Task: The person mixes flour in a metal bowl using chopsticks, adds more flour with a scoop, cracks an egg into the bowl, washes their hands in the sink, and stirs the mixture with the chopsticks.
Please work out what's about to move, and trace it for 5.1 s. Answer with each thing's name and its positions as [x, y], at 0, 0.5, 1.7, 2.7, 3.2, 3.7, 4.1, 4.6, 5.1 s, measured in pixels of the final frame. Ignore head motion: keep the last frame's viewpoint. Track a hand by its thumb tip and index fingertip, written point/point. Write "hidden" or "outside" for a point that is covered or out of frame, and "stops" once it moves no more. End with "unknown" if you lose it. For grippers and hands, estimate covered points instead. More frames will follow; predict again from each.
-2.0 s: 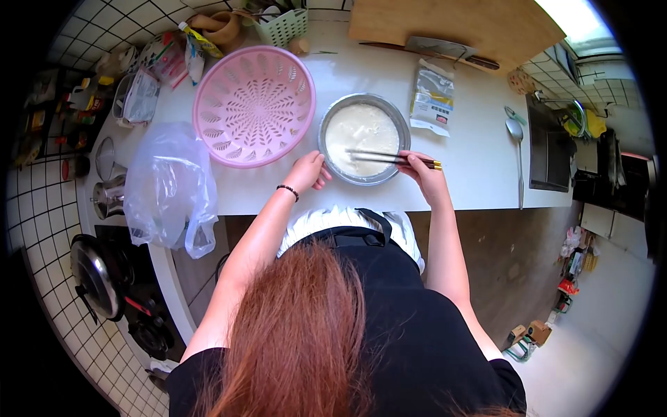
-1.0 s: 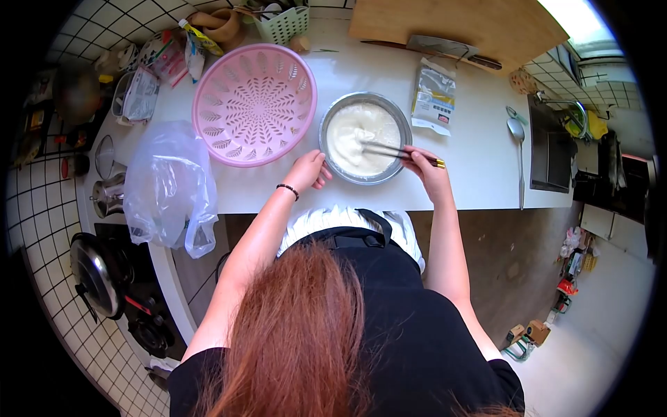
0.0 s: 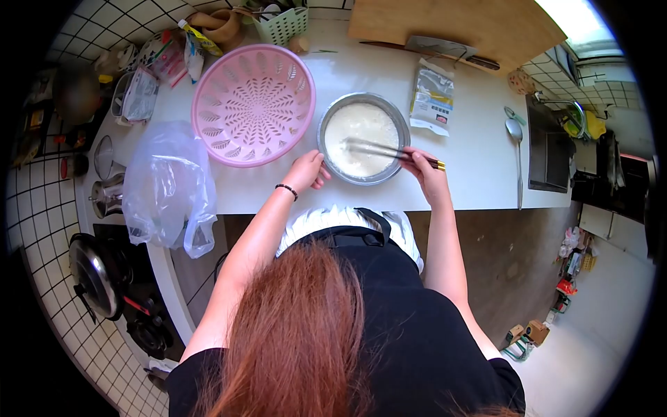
pair of black chopsticks with gold ends: [397, 154] [403, 158] [406, 152] [403, 160] [412, 157] [409, 166] [412, 164] [408, 163] [415, 159]
right hand: [413, 155]/[404, 152] [416, 155]/[407, 152] [421, 157]/[413, 151] [420, 160]/[411, 156] [426, 160]/[419, 155] stops

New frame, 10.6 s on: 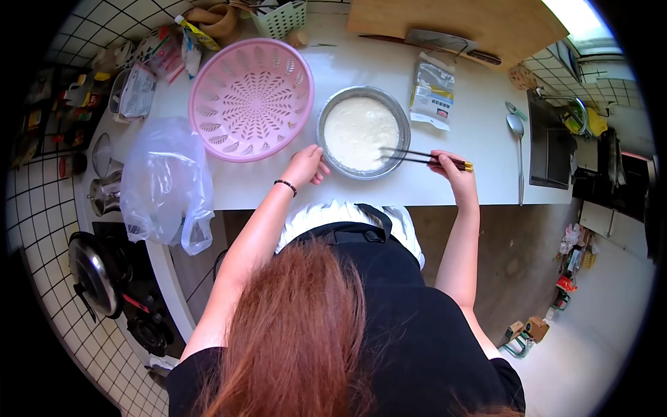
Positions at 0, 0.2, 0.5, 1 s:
pair of black chopsticks with gold ends: [426, 158] [425, 161] [409, 159] [379, 155]
right hand: [439, 157]/[432, 155] [438, 157]/[431, 156] [423, 157]/[415, 153] [393, 153]/[384, 151]

